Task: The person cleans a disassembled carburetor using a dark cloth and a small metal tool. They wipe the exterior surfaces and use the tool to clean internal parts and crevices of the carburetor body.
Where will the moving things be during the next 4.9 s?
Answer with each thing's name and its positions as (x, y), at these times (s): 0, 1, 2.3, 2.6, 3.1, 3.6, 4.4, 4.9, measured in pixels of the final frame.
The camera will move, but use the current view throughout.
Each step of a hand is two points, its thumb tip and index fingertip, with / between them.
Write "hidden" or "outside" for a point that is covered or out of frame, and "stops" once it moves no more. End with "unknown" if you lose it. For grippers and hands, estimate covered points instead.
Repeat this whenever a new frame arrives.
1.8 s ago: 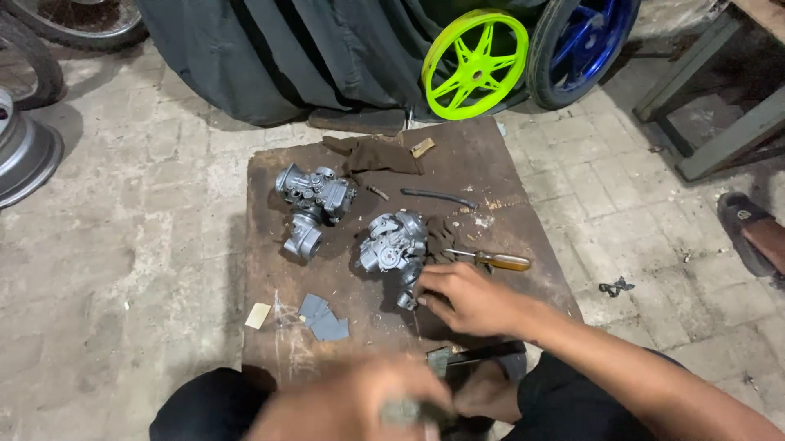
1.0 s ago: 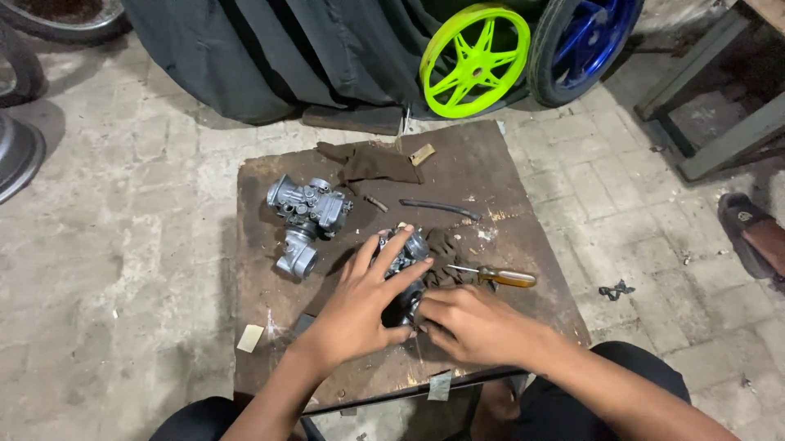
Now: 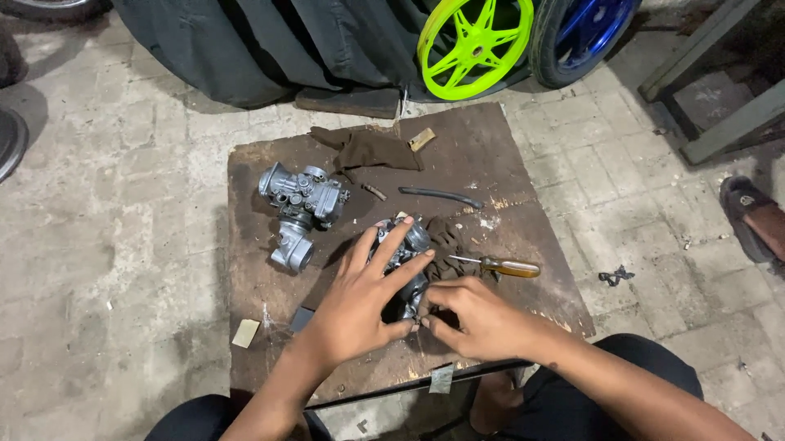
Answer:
silver carburetor: (404, 262) (395, 276) stops
small rolled brown sandpaper: (423, 310) (420, 334) (416, 335) stops
left hand: (407, 328)/(430, 255) (402, 346)/(412, 268) (405, 344)/(405, 282) (406, 345)/(406, 283) stops
right hand: (436, 323)/(437, 325) (433, 342)/(425, 334) (423, 345)/(415, 337) (425, 349)/(416, 341) (424, 353)/(417, 345) (423, 350)/(419, 343) (423, 351)/(419, 346) (427, 355)/(418, 343)

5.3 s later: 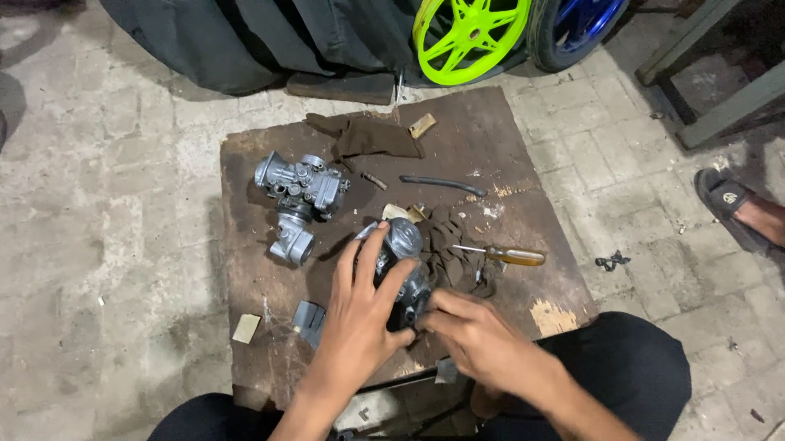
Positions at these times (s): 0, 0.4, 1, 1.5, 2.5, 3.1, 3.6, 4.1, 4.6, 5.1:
small rolled brown sandpaper: (422, 321) (419, 313) (421, 315) (428, 317) (466, 316) (466, 316) (466, 316) (466, 316) hidden hidden
left hand: (408, 338)/(411, 266) (411, 339)/(414, 256) (415, 340)/(415, 253) (410, 338)/(415, 254) (414, 339)/(415, 260) (412, 335)/(413, 261) (412, 337)/(414, 263) (411, 336)/(413, 268) (409, 330)/(407, 286) (410, 328)/(405, 285)
right hand: (442, 333)/(426, 329) (440, 326)/(434, 327) (443, 326)/(435, 311) (451, 330)/(447, 324) (453, 295)/(448, 291) (445, 292)/(440, 287) (471, 249)/(463, 243) (445, 268)/(438, 259) (444, 294)/(441, 286) (451, 296)/(445, 288)

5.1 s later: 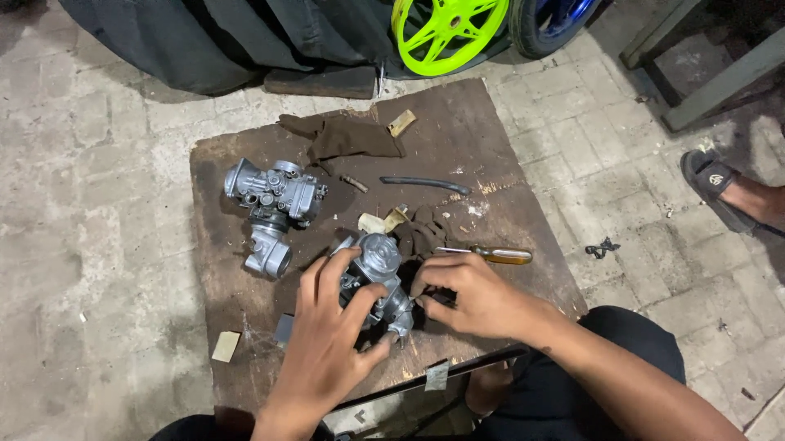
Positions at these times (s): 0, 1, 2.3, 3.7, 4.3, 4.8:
left hand: (390, 339)/(383, 296) (390, 332)/(383, 294) (401, 352)/(391, 277) (393, 341)/(390, 272) stops
right hand: (430, 305)/(424, 297) (420, 306)/(414, 301) (423, 336)/(413, 331) (413, 356)/(413, 348) (417, 347)/(412, 343) (416, 354)/(413, 349)

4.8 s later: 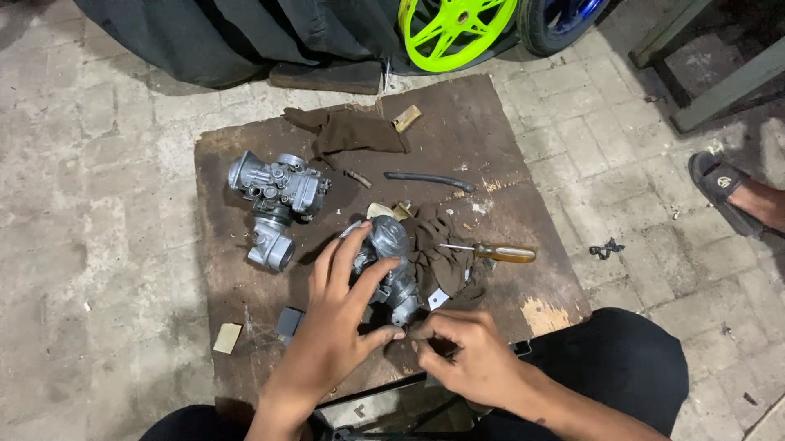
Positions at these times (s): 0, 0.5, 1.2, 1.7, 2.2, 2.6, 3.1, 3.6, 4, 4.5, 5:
small gray sandpaper piece: hidden hidden (438, 313) (413, 327) stops
right hand: (420, 349)/(417, 344) (505, 275)/(501, 265) (446, 318)/(449, 314) (428, 335)/(426, 332) (429, 332)/(422, 329) (424, 333)/(421, 326) (418, 332)/(409, 324) (421, 343)/(416, 326) (420, 330)/(422, 337) (419, 331)/(417, 339) (416, 328)/(414, 322)

